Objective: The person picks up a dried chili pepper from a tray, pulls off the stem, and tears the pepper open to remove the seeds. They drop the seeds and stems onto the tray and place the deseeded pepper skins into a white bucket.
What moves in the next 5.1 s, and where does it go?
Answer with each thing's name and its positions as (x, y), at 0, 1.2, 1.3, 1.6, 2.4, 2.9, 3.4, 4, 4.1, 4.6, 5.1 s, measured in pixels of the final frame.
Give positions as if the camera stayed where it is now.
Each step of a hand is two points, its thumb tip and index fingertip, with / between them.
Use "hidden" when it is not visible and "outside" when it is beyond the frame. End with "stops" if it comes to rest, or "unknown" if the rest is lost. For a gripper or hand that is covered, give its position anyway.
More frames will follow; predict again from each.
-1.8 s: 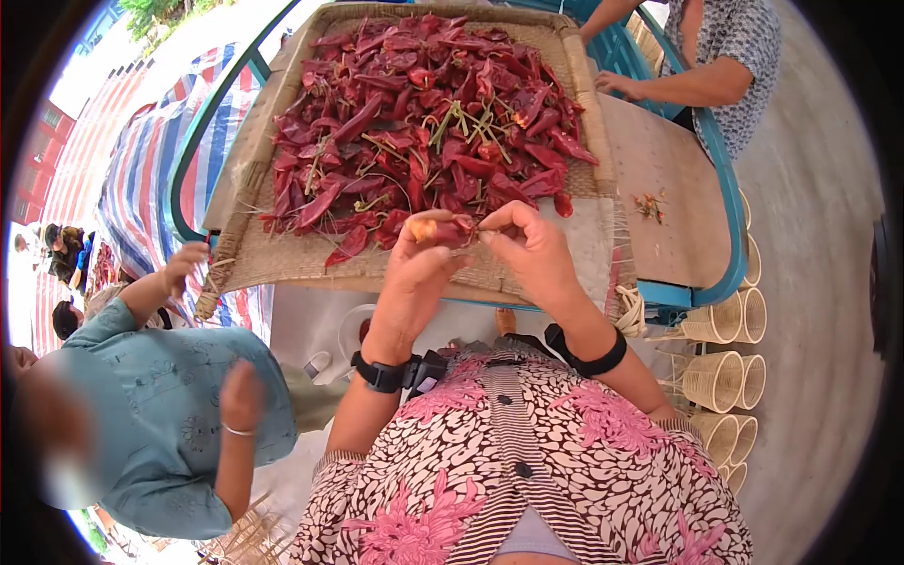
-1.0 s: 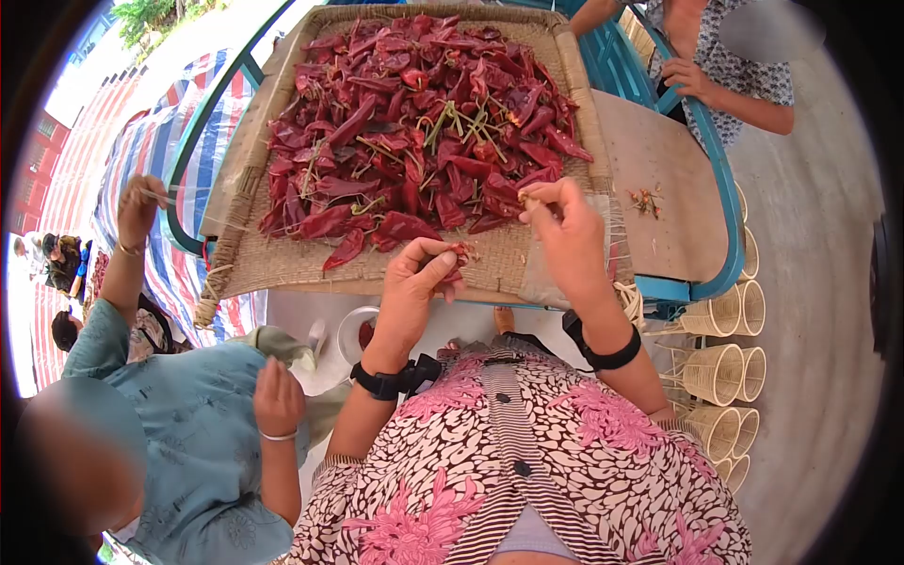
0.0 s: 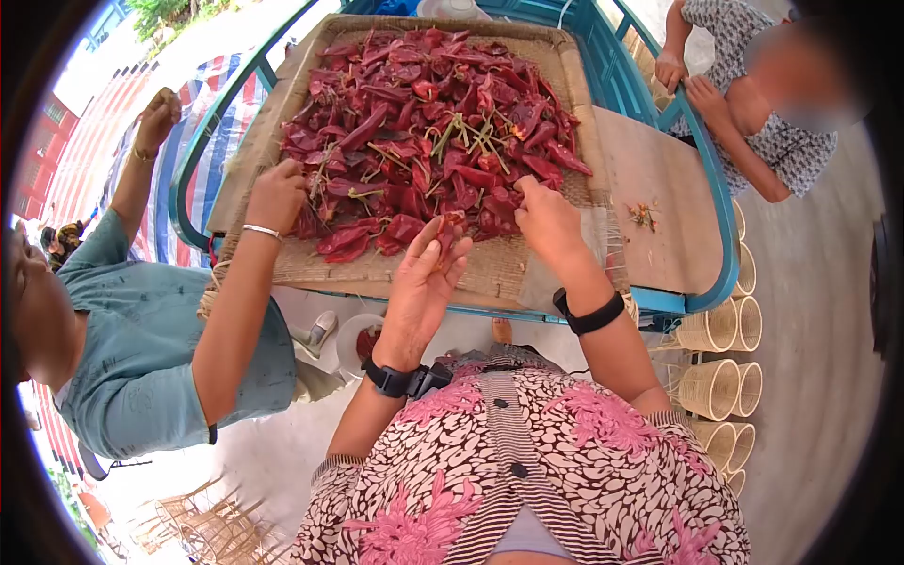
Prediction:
dried red chili with yellowish end: (448, 234) (453, 251) (450, 254) (450, 268) (419, 257) (428, 251) (446, 249) hidden hidden hidden hidden
bunch of dried red chilies: hidden (471, 249) (468, 250) (464, 262) (440, 259) (447, 257) (461, 263) (478, 263) (483, 263) (485, 259) (464, 262)
short dried red chili: (557, 213) (557, 213) (557, 213) (557, 213) (557, 213) (557, 213) (557, 213) (557, 213) (558, 214) (506, 256) (484, 268)
chili stem: hidden hidden hidden hidden (458, 248) (484, 243) (651, 212) hidden hidden hidden hidden
left hand: (435, 245)/(437, 219) (469, 259)/(464, 242) (468, 261)/(462, 243) (468, 268)/(462, 248) (439, 261)/(447, 261) (446, 259)/(464, 264) (461, 257)/(469, 237) (485, 259)/(486, 238) (488, 257)/(492, 238) (494, 248)/(498, 234) (482, 261)/(481, 242)
right hand: (519, 209)/(525, 190) (494, 255)/(491, 231) (486, 257)/(486, 236) (483, 260)/(475, 245) (465, 243)/(463, 244) (499, 236)/(489, 238) (657, 219)/(664, 204) (577, 221)/(576, 213) (567, 230)/(568, 226) (518, 280)/(518, 270) (501, 268)/(501, 260)

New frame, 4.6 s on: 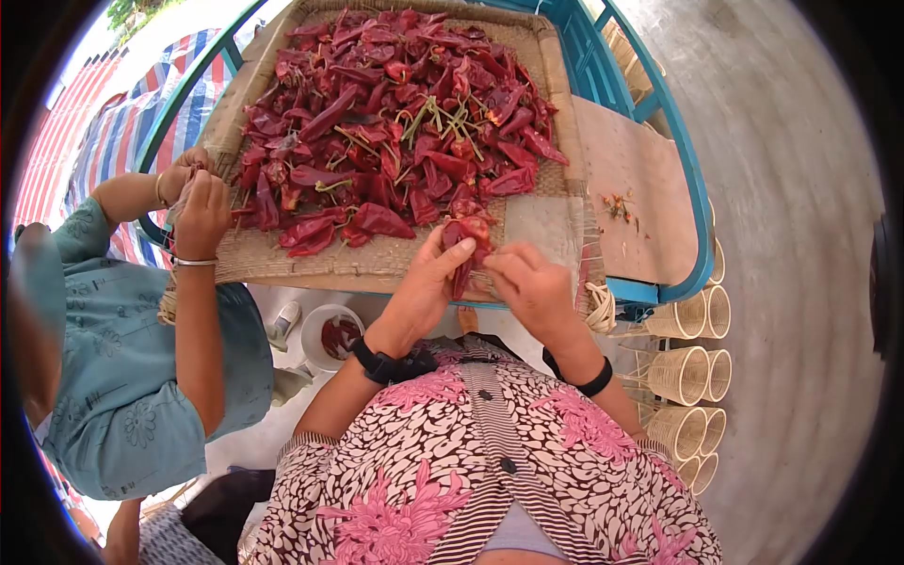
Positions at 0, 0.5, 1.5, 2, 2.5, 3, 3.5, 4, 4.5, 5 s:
bunch of dried red chilies: (458, 251) (436, 254) (426, 275) (433, 267) (428, 271) (431, 278) (437, 282) (455, 276) (491, 263) (497, 248)
short dried red chili: (480, 249) (457, 261) (452, 271) (450, 272) (448, 277) (449, 287) (463, 285) (473, 259) hidden hidden
left hand: (468, 240)/(472, 225) (455, 253)/(454, 233) (445, 263)/(448, 258) (450, 261)/(453, 265) (448, 267)/(452, 270) (450, 276)/(453, 276) (448, 269)/(459, 263) (463, 260)/(466, 252) (502, 249)/(500, 244) (514, 239)/(513, 237)
right hand: (493, 273)/(493, 263) (475, 261)/(476, 253) (463, 272)/(464, 265) (465, 274)/(464, 261) (469, 277)/(465, 269) (467, 284)/(465, 273) (496, 278)/(488, 274) (628, 216)/(631, 206) (526, 247)/(528, 240) (523, 231)/(526, 225)

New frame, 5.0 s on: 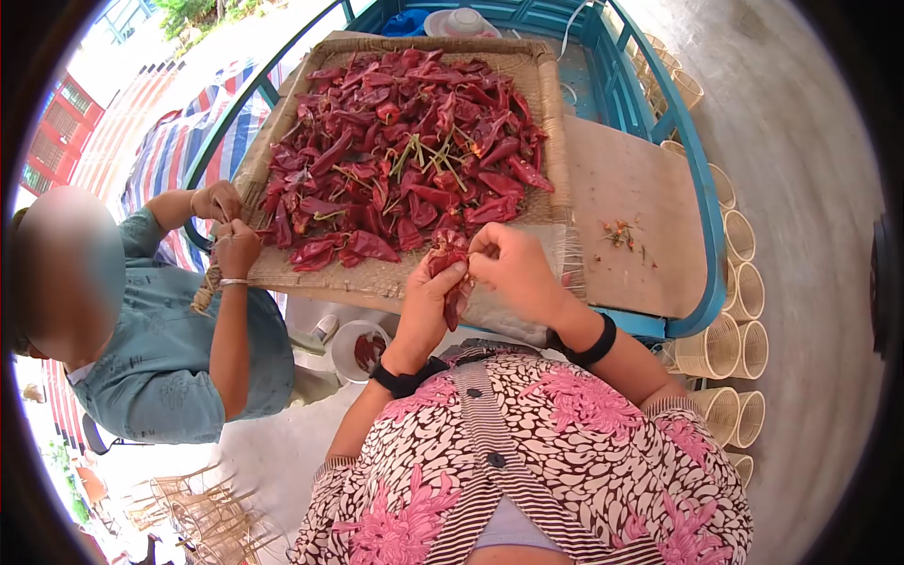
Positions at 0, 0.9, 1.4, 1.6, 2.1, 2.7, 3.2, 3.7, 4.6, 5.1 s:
bunch of dried red chilies: (448, 273) (469, 257) (495, 275) (480, 275) (479, 268) (476, 275) (469, 260) (449, 260) (429, 289) (431, 288)
long dried red chili: (528, 174) (528, 174) (528, 174) (528, 174) (528, 174) (528, 174) (528, 174) (528, 174) (518, 194) (470, 279)
left hand: (462, 265)/(464, 262) (486, 264)/(479, 250) (505, 285)/(508, 246) (486, 284)/(489, 261) (490, 271)/(488, 254) (497, 281)/(495, 283) (479, 251)/(488, 254) (464, 261)/(468, 240) (447, 279)/(454, 268) (448, 282)/(453, 275)
right hand: (473, 257)/(478, 251) (523, 211)/(529, 203) (519, 264)/(528, 256) (505, 275)/(517, 265) (501, 260)/(499, 268) (505, 263)/(508, 289) (523, 238)/(531, 262) (613, 239)/(613, 231) (545, 206)/(553, 208) (466, 317)/(474, 306)

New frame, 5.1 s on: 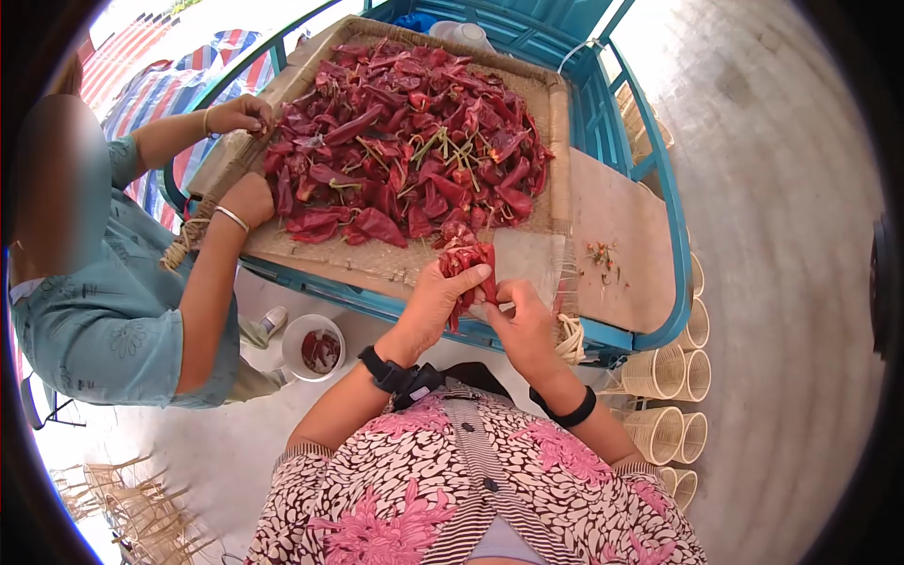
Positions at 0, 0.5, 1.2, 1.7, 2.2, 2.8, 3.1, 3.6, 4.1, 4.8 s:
bunch of dried red chilies: (460, 271) (463, 274) (488, 257) (471, 280) (455, 280) (300, 356) (298, 349) hidden hidden hidden
long dried red chili: (487, 271) (478, 272) (504, 255) (491, 280) (473, 274) hidden hidden hidden hidden hidden
chili stem with seed core: hidden hidden hidden (508, 279) (535, 246) hidden hidden hidden hidden hidden
left hand: (482, 266)/(482, 262) (484, 281)/(482, 269) (507, 260)/(505, 254) (491, 290)/(492, 276) (474, 278)/(471, 268) (298, 350)/(299, 350) (287, 341)/(289, 344) (332, 399)/(336, 397) (349, 417)/(350, 410) (436, 324)/(446, 316)
right hand: (488, 305)/(498, 295) (493, 272)/(491, 261) (520, 248)/(523, 253) (515, 268)/(508, 275) (546, 229)/(541, 236) (631, 250)/(633, 244) (651, 256)/(652, 248) (659, 255)/(657, 247) (532, 229)/(528, 212) (475, 227)/(477, 205)

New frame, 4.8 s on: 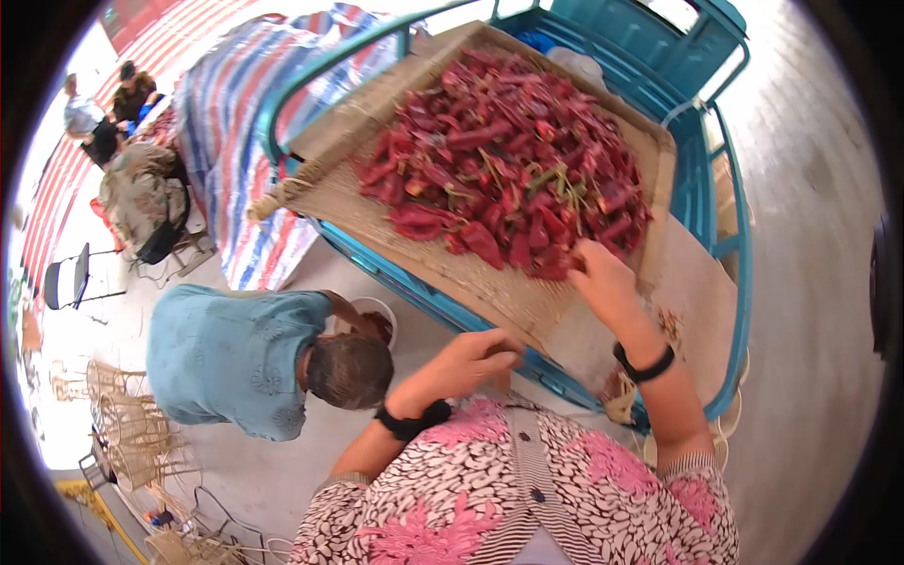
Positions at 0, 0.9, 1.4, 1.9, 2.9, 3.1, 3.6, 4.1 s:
small dried red chili: (573, 263) (569, 297) (579, 297) (606, 293) (582, 305) (583, 304) (614, 295) (610, 296)
dark red dried chili: hidden hidden hidden hidden (609, 250) (623, 248) (622, 289) (622, 289)
left hand: (514, 357)/(524, 350) (576, 301)/(569, 287) (584, 304)/(584, 298) (603, 295)/(601, 296) (596, 314)/(586, 308) (596, 314)/(590, 308) (615, 308)/(627, 273) (620, 302)/(617, 285)
right hand: (572, 272)/(580, 251) (582, 293)/(581, 291) (601, 304)/(599, 301) (620, 302)/(625, 298) (614, 266)/(625, 257) (624, 269)/(638, 255) (626, 302)/(628, 279) (634, 297)/(636, 289)

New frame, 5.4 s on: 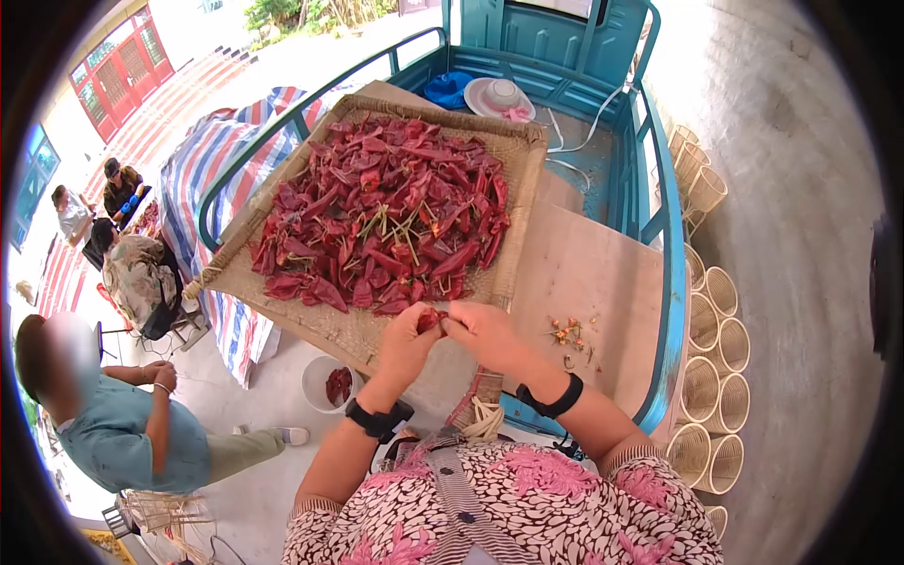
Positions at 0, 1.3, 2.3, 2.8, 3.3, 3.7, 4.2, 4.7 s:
small dried red chili: (425, 323) (365, 320) (390, 301) (381, 323) (369, 323) (400, 339) (397, 339) (358, 339)
dark red dried chili: (435, 319) (382, 321) (406, 310) (396, 312) hidden hidden hidden hidden
slender dried red chili: hidden hidden hidden hidden (408, 309) (411, 327) (408, 327) (379, 343)
left hand: (439, 325)/(438, 320) (377, 300)/(383, 304) (416, 299)/(421, 282) (375, 287)/(390, 281) (397, 310)/(386, 277) (414, 342)/(414, 319) (412, 344)/(410, 318) (380, 343)/(390, 338)
right hand: (447, 325)/(461, 325) (526, 299)/(530, 290) (421, 279)/(420, 273) (416, 325)/(417, 328) (435, 319)/(442, 312) (430, 330)/(434, 323) (419, 326)/(423, 317) (401, 342)/(401, 348)

